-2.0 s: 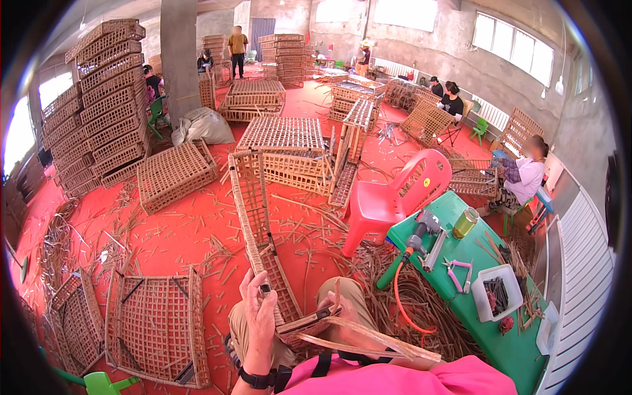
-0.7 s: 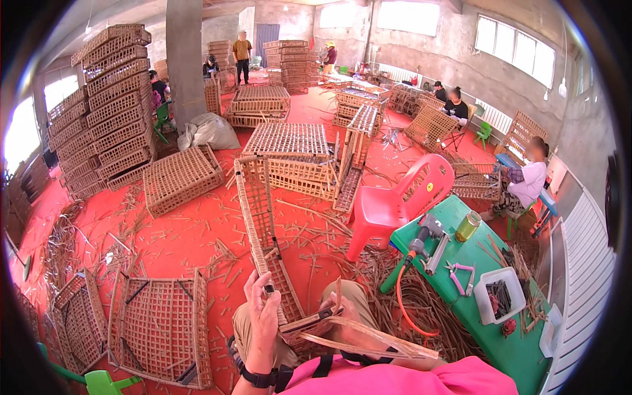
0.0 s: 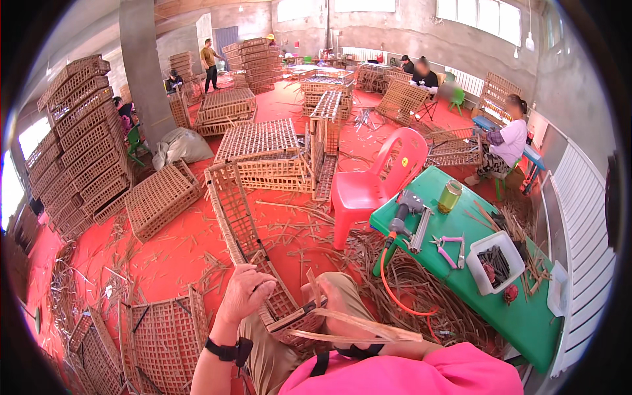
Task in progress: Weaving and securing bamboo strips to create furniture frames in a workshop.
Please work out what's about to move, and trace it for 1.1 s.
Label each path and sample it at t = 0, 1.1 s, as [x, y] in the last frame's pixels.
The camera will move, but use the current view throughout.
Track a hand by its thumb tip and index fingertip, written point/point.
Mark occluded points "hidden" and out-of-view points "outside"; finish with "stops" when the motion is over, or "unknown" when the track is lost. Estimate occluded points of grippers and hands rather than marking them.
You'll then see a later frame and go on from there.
right hand: [322, 279]/[305, 289] [341, 264]/[319, 278]

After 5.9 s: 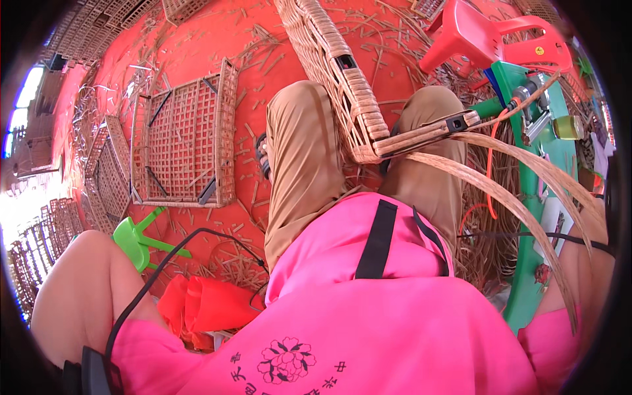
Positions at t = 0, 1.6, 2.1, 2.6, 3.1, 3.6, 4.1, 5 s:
woven bamboo tray frame with loose strip ends: [341, 74] [341, 74] [341, 74] [341, 74] [320, 17] [337, 27] [325, 37] [318, 39]
left hand: [144, 155]/[189, 77] [75, 99]/outside unknown

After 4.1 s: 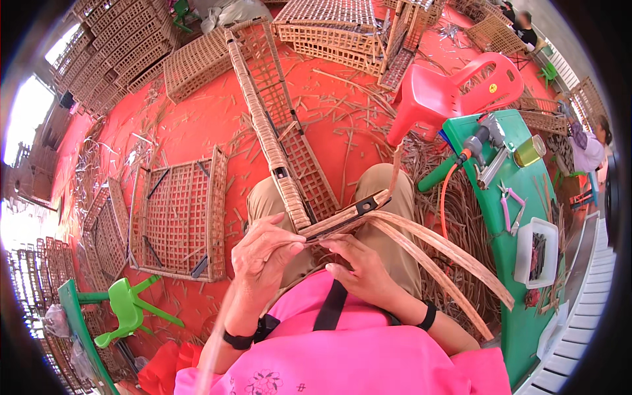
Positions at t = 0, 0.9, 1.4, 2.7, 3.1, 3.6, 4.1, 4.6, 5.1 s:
woven bamboo tray frame with loose strip ends: [281, 143] [277, 145] [270, 137] [253, 141] [262, 139] stops
left hand: [303, 245]/[298, 239] [298, 251]/[298, 250] [304, 229]/[303, 223] [325, 247]/[302, 226] [321, 254]/[305, 234] [325, 257]/[312, 239] [326, 255]/[304, 236] [331, 254]/[307, 237] [322, 253]/[307, 235]
right hand: [332, 267]/[324, 243] [329, 275]/[316, 248] [331, 261]/[324, 242] [377, 227]/[356, 222] [360, 272]/[349, 276] [341, 267]/[334, 270] [339, 249]/[340, 264] [346, 246]/[346, 259] [347, 255]/[344, 270]

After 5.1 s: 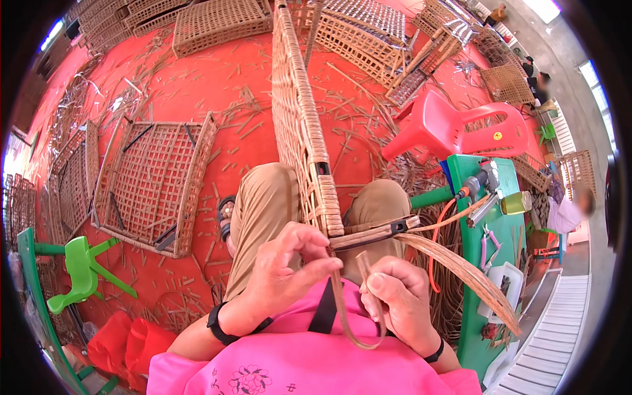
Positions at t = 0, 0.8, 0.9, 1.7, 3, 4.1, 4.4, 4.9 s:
woven bamboo tray frame with loose strip ends: [303, 128] [318, 118] [315, 119] [303, 123] [284, 130] [292, 101] stops
left hand: [331, 264]/[321, 244] [315, 239]/[328, 227] [315, 240]/[328, 228] [244, 253]/[236, 246] [340, 237]/[321, 224] [331, 242]/[318, 231] stops
right hand: [372, 275]/[361, 288] [383, 232]/[392, 212] [375, 234]/[382, 213] [357, 245]/[354, 221] [483, 190]/[467, 187] [465, 201]/[446, 199] [466, 200]/[446, 197] [462, 204]/[441, 191]

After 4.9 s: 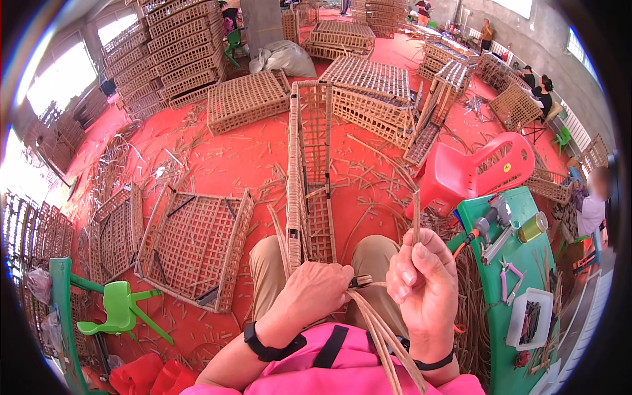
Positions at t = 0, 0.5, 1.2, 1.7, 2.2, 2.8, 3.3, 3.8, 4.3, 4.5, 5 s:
woven bamboo tray frame with loose strip ends: [309, 183] [310, 180] [305, 198] [303, 200] [303, 197] [289, 209] [290, 213] [277, 208] [280, 225] [281, 222] [281, 219]
left hand: [346, 290]/[337, 283] [349, 289]/[338, 281] [349, 291]/[340, 281] [340, 286]/[339, 279] [342, 281]/[340, 278] [296, 309]/[262, 298] [280, 314]/[241, 300] [205, 256]/[189, 248] [155, 229]/[157, 243] [151, 229]/[157, 244] [151, 232]/[155, 241]
right hand: [424, 243]/[406, 237] [415, 242]/[398, 234] [385, 240]/[366, 248] [389, 245]/[374, 253] [410, 242]/[388, 254] [303, 365]/[279, 347] [284, 366]/[288, 360] [293, 342]/[274, 297] [295, 318]/[277, 293] [302, 295]/[288, 275] [389, 209]/[389, 206]

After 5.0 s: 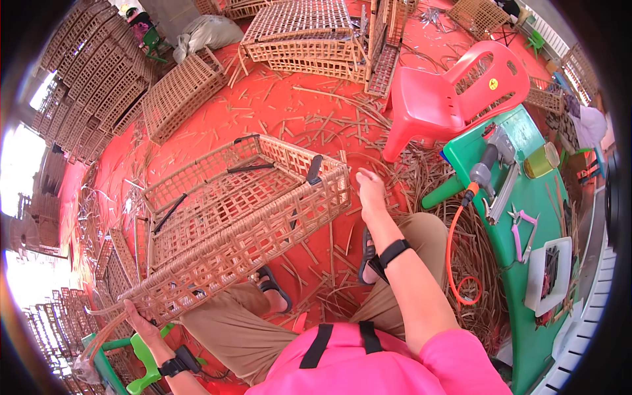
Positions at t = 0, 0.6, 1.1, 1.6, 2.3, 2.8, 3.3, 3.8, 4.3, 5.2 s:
woven bamboo tray frame with loose strip ends: [239, 222] [239, 220] [223, 253] [228, 256] [236, 243] [237, 226] [223, 233] [231, 233] [174, 233] [185, 230]
left hand: [127, 301]/[135, 304] [120, 296]/[132, 301] [101, 295]/[110, 289] [123, 291]/[119, 277] [251, 212]/[234, 223] [255, 176]/[241, 189] [234, 173]/[238, 172] [229, 174]/[234, 171] [242, 177]/[242, 174] [237, 177]/[240, 174]
right hand: [355, 174]/[354, 167] [340, 191]/[341, 177] [280, 339]/[272, 290] [275, 341]/[263, 301] [286, 277]/[292, 271] [310, 287]/[318, 279] [296, 276]/[294, 264] [287, 283]/[290, 272] [294, 282]/[297, 274] [294, 279]/[296, 270]

